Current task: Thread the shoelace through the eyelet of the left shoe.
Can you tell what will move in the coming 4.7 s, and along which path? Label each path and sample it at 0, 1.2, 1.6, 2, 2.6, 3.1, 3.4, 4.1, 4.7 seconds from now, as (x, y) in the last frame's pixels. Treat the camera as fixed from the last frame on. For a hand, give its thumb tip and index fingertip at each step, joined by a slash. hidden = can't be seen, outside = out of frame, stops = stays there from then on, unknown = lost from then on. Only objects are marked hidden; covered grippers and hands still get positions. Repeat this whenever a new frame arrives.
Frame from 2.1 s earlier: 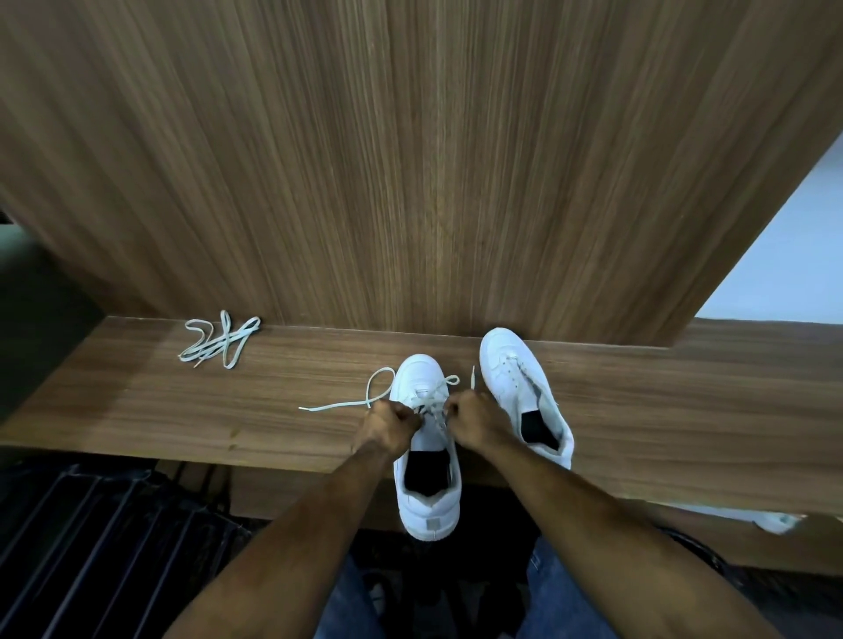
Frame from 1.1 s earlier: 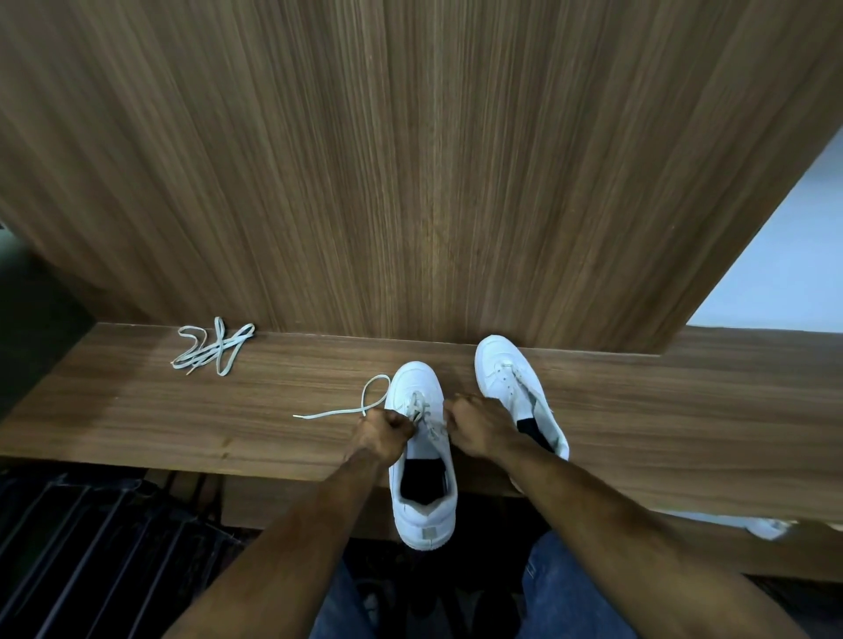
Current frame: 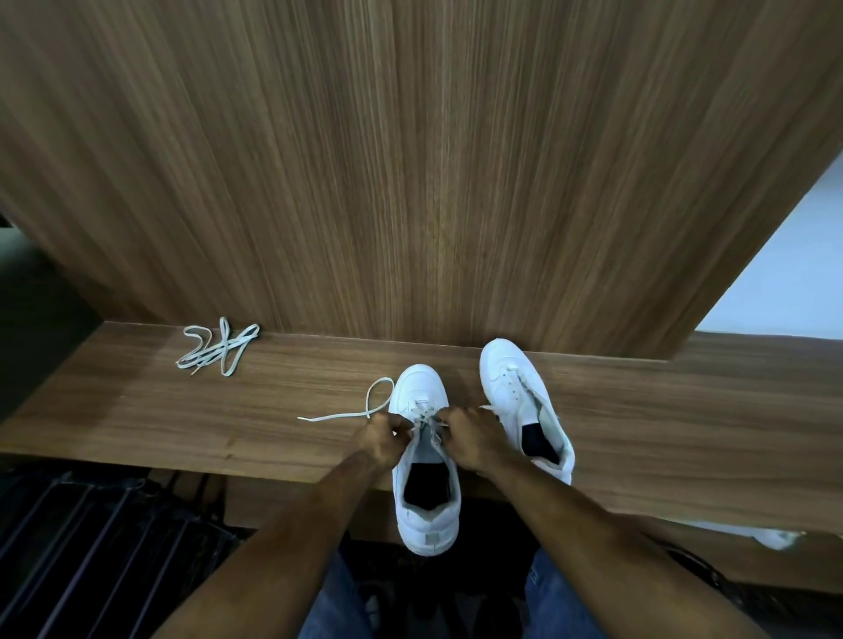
white shoelace: (423, 419) (458, 397) (442, 396) (431, 413) (431, 416) (428, 418) (426, 423) (384, 405) (389, 399)
left hand: (410, 435)/(415, 434) (473, 386)/(479, 388) (407, 373)/(410, 388) (437, 383)/(439, 395) (418, 404)/(421, 414) (419, 416)/(423, 422) (418, 443)/(417, 442) (410, 423)/(411, 437) (352, 346)/(365, 345)
right hand: (445, 430)/(440, 424) (462, 353)/(455, 339) (519, 369)/(511, 360) (442, 394)/(439, 400) (453, 416)/(437, 395) (437, 412)/(428, 411) (446, 421)/(438, 430) (425, 424)/(418, 427) (422, 444)/(441, 444)

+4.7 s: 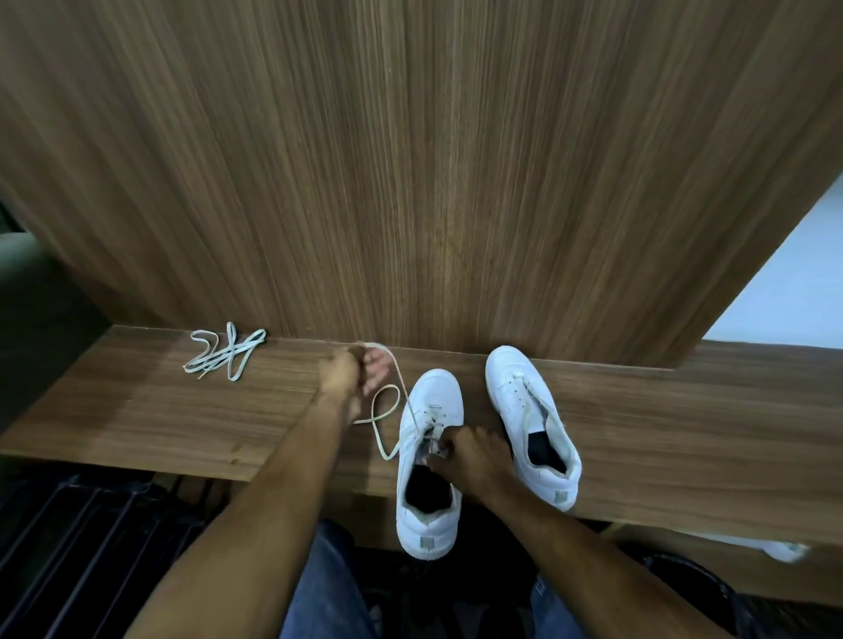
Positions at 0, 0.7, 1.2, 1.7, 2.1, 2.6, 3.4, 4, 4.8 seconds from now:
white shoelace: (395, 406) (410, 413) (392, 396) (395, 406) (391, 417) (403, 421) (425, 394) (427, 401) (433, 421)
left hand: (360, 352)/(372, 351) (408, 397)/(407, 405) (402, 401)/(399, 420) (377, 361)/(377, 361) (404, 404)/(399, 413) (421, 388)/(416, 407) (390, 348)/(375, 363) (397, 359)/(383, 370) (428, 417)/(432, 422)
right hand: (428, 451)/(447, 451) (432, 448)/(448, 452) (430, 453)/(446, 457) (435, 451)/(453, 463) (428, 452)/(445, 457) (424, 451)/(445, 456) (492, 390)/(491, 384) (482, 387)/(476, 398) (438, 447)/(440, 448)

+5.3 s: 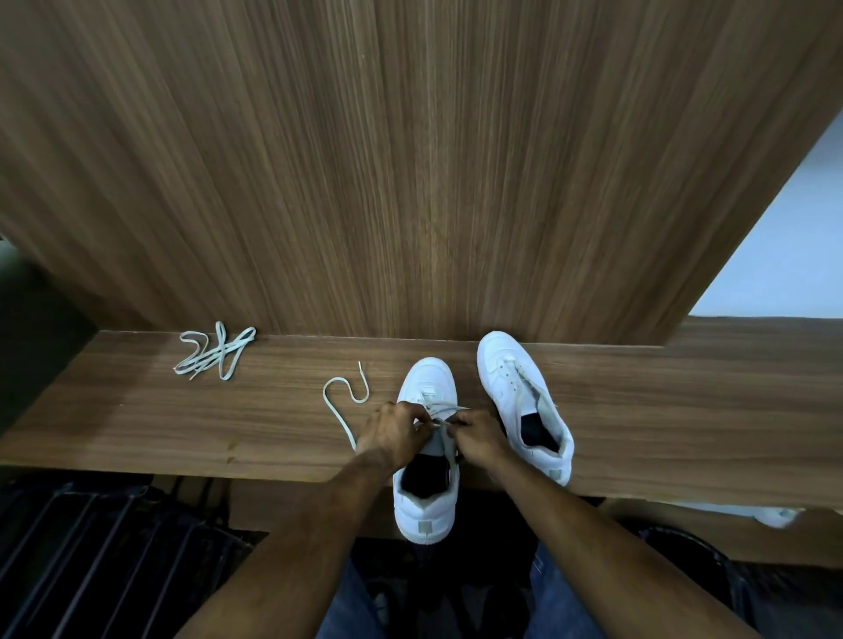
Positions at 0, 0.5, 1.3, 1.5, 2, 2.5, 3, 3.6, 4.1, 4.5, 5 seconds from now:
white shoelace: (432, 414) (435, 412) (442, 410) (437, 411) (428, 411) (425, 414) (434, 416) (430, 414) (431, 413) (454, 397) (434, 409)
left hand: (430, 422)/(432, 417) (433, 418)/(431, 417) (427, 429)/(414, 429) (424, 429)/(414, 432) (422, 427)/(409, 437) (423, 428)/(412, 434) (422, 428)/(416, 434) (399, 414)/(394, 414) (402, 405)/(404, 402) (458, 410)/(474, 412) (420, 395)/(418, 405)
right hand: (451, 429)/(443, 436) (453, 430)/(440, 433) (538, 326)/(523, 315) (491, 381)/(481, 365) (477, 376)/(465, 380) (467, 411)/(458, 392) (489, 406)/(478, 411) (463, 428)/(463, 424) (474, 417)/(463, 418) (467, 367)/(457, 357) (455, 396)/(450, 384)

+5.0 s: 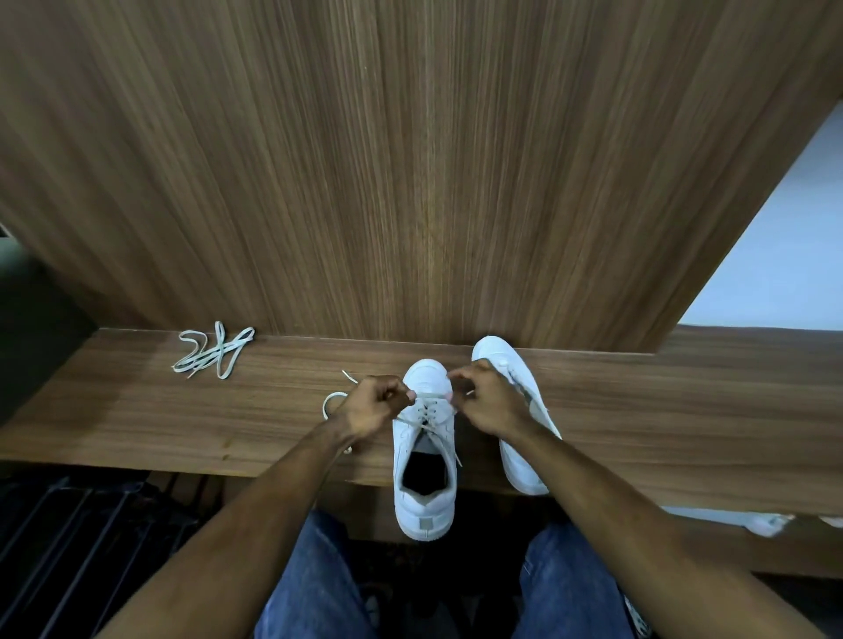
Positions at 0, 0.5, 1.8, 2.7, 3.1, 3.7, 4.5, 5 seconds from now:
white shoelace: (427, 410) (433, 397) (417, 424) (399, 414) (392, 399) (398, 389) (388, 398) (414, 385)
left hand: (414, 395)/(412, 405) (391, 405)/(387, 416) (413, 439)/(412, 436) (366, 382)/(378, 386) (360, 361)/(370, 363) (363, 316)/(365, 313) (414, 425)/(414, 429) (420, 320)/(405, 351)
right hand: (448, 397)/(443, 385) (513, 377)/(501, 376) (425, 424)/(425, 425) (431, 436)/(448, 433) (433, 436)/(452, 448) (431, 438)/(445, 443) (432, 439)/(444, 445) (418, 388)/(425, 385)

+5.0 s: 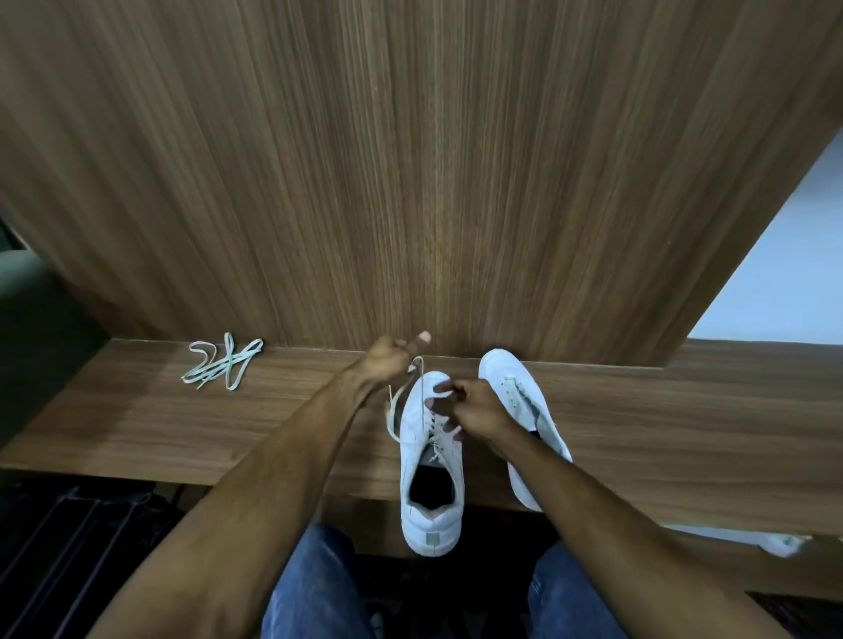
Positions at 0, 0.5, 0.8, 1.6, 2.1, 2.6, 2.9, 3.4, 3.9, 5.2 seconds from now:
white shoelace: (421, 399) (434, 396) (432, 399) (423, 340) (436, 421) (438, 420) (439, 419) (440, 418) (449, 425) (430, 428)
left hand: (427, 334)/(413, 366) (424, 378)/(412, 387) (422, 384)/(413, 393) (356, 308)/(345, 316) (425, 436)/(426, 436) (437, 442)/(434, 436) (439, 446)/(432, 440) (441, 443)/(439, 440) (429, 450)/(422, 447) (427, 450)/(414, 456)
right hand: (426, 403)/(432, 399) (483, 385)/(477, 389) (445, 400)/(441, 380) (480, 381)/(475, 360) (443, 452)/(446, 457) (456, 446)/(450, 458) (453, 444)/(452, 457) (457, 447)/(447, 453) (524, 351)/(508, 339) (452, 442)/(452, 448)

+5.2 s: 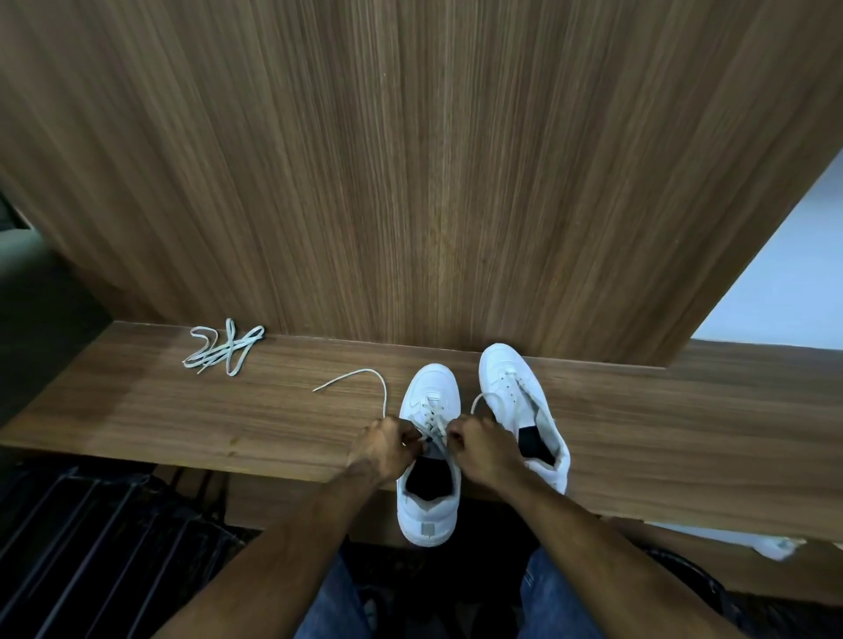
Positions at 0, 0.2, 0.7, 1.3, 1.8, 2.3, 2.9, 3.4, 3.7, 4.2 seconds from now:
white shoelace: (429, 420) (435, 421) (431, 421) (431, 423) (437, 377) (448, 376) (438, 341) (450, 363) (453, 359) (444, 347)
left hand: (426, 442)/(412, 447) (426, 441)/(408, 449) (422, 445)/(416, 447) (410, 436)/(404, 444) (452, 340)/(456, 374) (488, 328)/(466, 365) (455, 247)/(461, 259) (457, 365)/(454, 360) (452, 365)/(458, 350) (428, 331)/(431, 347)
right hand: (450, 435)/(450, 440) (486, 400)/(484, 418) (451, 440)/(445, 436) (462, 442)/(451, 442) (458, 333)/(449, 336) (448, 370)/(447, 384) (439, 349)/(428, 356) (454, 333)/(448, 356) (459, 340)/(459, 364) (462, 338)/(464, 349)

